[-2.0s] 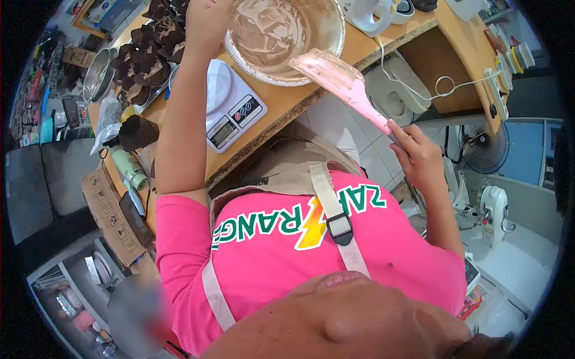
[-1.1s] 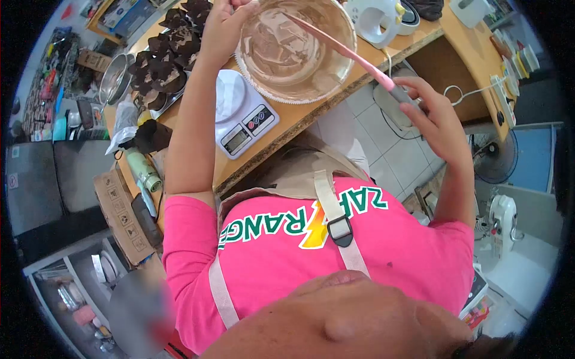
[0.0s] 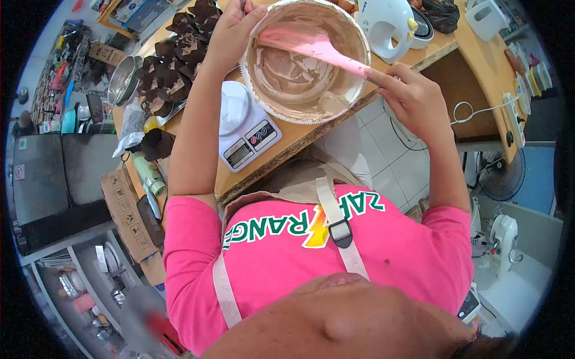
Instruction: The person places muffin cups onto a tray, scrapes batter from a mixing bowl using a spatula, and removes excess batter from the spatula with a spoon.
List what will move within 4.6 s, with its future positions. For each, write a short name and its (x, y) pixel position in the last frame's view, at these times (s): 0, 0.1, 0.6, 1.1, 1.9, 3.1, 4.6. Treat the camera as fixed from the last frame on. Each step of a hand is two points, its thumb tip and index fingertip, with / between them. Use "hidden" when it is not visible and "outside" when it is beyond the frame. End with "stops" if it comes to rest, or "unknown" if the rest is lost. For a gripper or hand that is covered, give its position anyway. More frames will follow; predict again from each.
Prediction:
white mixing bowl: (305, 61) (305, 61) (303, 62) (306, 65) (312, 67) (327, 77) (331, 81)
pink spatula with grey handle: (340, 60) (341, 64) (349, 52) (350, 61) (350, 75) (357, 75) (364, 70)
metal spoon: (243, 4) (243, 4) (240, 5) (245, 6) (254, 5) (283, 8) (293, 11)
left hand: (256, 7)/(252, 9) (257, 7)/(253, 9) (254, 8)/(250, 10) (259, 10)/(255, 12) (272, 12)/(268, 11) (296, 25)/(291, 18) (309, 31)/(297, 30)
right hand: (387, 89)/(372, 69) (389, 94)/(374, 73) (406, 88)/(393, 66) (402, 90)/(382, 72) (388, 96)/(371, 78) (403, 95)/(391, 79) (414, 87)/(407, 80)

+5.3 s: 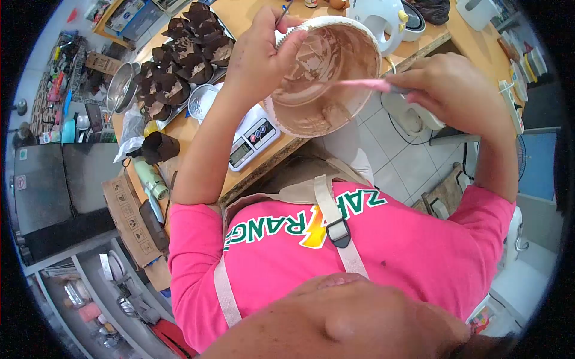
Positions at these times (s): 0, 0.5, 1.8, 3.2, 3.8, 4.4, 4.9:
white mixing bowl: (322, 76) (324, 77) (284, 51) (285, 44) (294, 46) (279, 53) (279, 62)
pink spatula with grey handle: (358, 83) (358, 77) (387, 116) (300, 21) (291, 30) (299, 24) (286, 35)
left hand: (300, 31)/(288, 25) (306, 32)/(292, 26) (233, 11)/(224, 15) outside outside outside outside
right hand: (415, 95)/(396, 79) (413, 86)/(395, 65) (424, 161)/(419, 142) (349, 49)/(341, 41) (329, 27)/(323, 19) (364, 9)/(367, 9) (315, 17)/(322, 12)

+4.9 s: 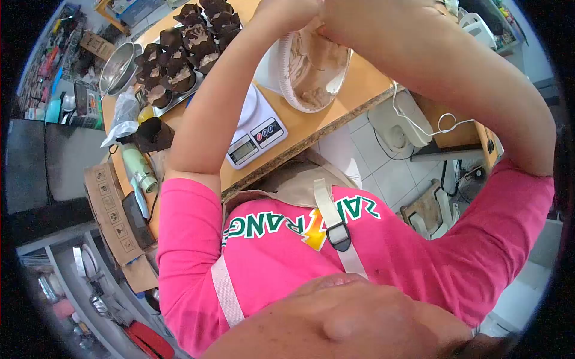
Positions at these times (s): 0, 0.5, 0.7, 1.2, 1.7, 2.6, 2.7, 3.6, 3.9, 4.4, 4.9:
white mixing bowl: (305, 65) (306, 69) (304, 69) (310, 65) (310, 61) (305, 59) (307, 60) (311, 62) (308, 59) (290, 50) (289, 50)
pink spatula with grey handle: (333, 41) (319, 48) (319, 53) (331, 54) (341, 53) (352, 35) (354, 24) (341, 44) (347, 50) (358, 94) (363, 111)
left hand: outside outside outside (332, 2)/outside (322, 2)/outside outside outside (322, 2)/outside outside outside outside
right hand: (374, 34)/(378, 31) (339, 36)/(344, 34) (337, 37)/(342, 35) (367, 34)/(372, 32) (379, 45)/(396, 39) (409, 33)/(407, 31) (406, 26)/(405, 20) (374, 31)/(383, 28) (392, 36)/(392, 28) (407, 122)/(401, 105) (398, 151)/(395, 131)

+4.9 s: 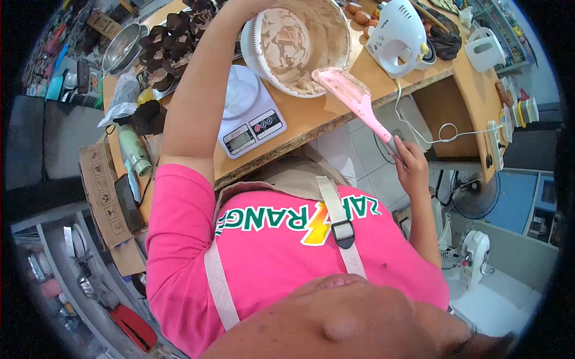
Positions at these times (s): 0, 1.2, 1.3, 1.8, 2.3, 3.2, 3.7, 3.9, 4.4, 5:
white mixing bowl: (296, 43) (291, 37) (291, 38) (312, 52) (316, 57) (323, 63) (323, 63) (320, 62) stops
pink spatula with grey handle: (366, 111) (378, 88) (374, 91) (354, 82) (347, 66) (348, 77) (345, 73) (349, 79) (361, 54) (354, 64)
left hand: outside outside outside outside outside (330, 5)/outside (336, 8)/outside (332, 5)/outside (330, 6)/outside (327, 4)/outside
right hand: (396, 155)/(395, 135) (396, 133)/(395, 115) (393, 136)/(390, 119) (385, 129)/(386, 102) (382, 104)/(380, 78) (386, 113)/(380, 89) (393, 101)/(374, 78) (404, 101)/(381, 82) (434, 83)/(406, 63) (418, 91)/(400, 74)

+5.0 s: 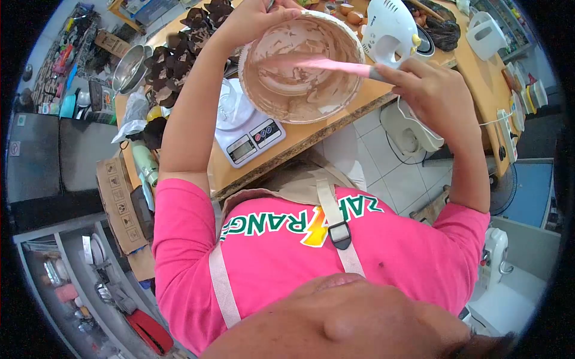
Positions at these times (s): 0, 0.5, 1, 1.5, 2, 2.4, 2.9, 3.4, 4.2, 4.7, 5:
white mixing bowl: (302, 67) (304, 68) (304, 69) (311, 64) (308, 59) (305, 58) (304, 57) (303, 57) (298, 54) stops
pink spatula with grey handle: (334, 66) (336, 50) (335, 73) (355, 83) (349, 92) (347, 96) (343, 97) (341, 85) (332, 87) (372, 58) (359, 65)
metal spoon: (271, 4) (275, 7) (277, 5) hidden hidden hidden hidden hidden (247, 2) hidden hidden
left hand: (302, 10)/outside (305, 12)/outside (307, 15)/outside (301, 17)/(287, 1) (296, 15)/(276, 12) (289, 12)/(266, 12) (288, 11)/(268, 9) (284, 13)/(263, 15) (275, 10)/(253, 14) (284, 1)/outside outside
right hand: (404, 84)/(382, 69) (405, 67)/(384, 51) (401, 78)/(374, 69) (416, 104)/(400, 91) (393, 104)/(380, 99) (391, 114)/(375, 105) (390, 112)/(374, 106) (383, 103)/(370, 90) (379, 104)/(363, 97) (412, 91)/(404, 63) (399, 95)/(388, 68)

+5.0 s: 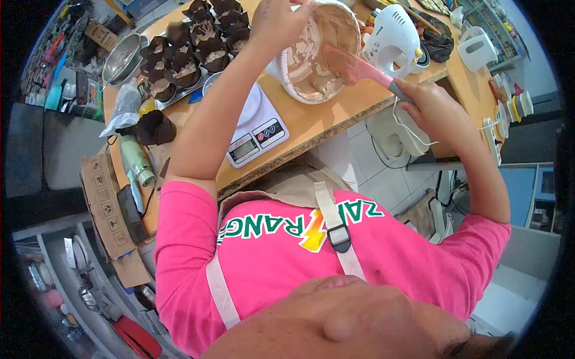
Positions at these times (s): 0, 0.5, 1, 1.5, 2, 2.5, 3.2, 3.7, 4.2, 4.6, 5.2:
pink spatula with grey handle: (372, 73) (354, 86) (349, 92) (369, 67) (361, 82) (359, 86) (356, 93) (350, 100) (377, 77) (371, 60) (359, 57)
metal spoon: hidden hidden hidden hidden hidden hidden hidden hidden outside outside (299, 55)
left hand: (310, 1)/outside (316, 4)/(298, 0) (318, 4)/outside (316, 7)/(299, 2) (328, 6)/outside (329, 8)/outside (331, 10)/outside (317, 5)/outside (278, 8)/(266, 13) (268, 11)/(257, 20) (265, 75)/(255, 76)
right hand: (407, 103)/(398, 78) (393, 116)/(384, 94) (390, 121)/(376, 102) (408, 101)/(398, 84) (398, 115)/(388, 89) (398, 120)/(387, 94) (395, 122)/(383, 100) (390, 125)/(375, 110) (411, 119)/(393, 100) (399, 108)/(394, 89) (387, 103)/(380, 87)

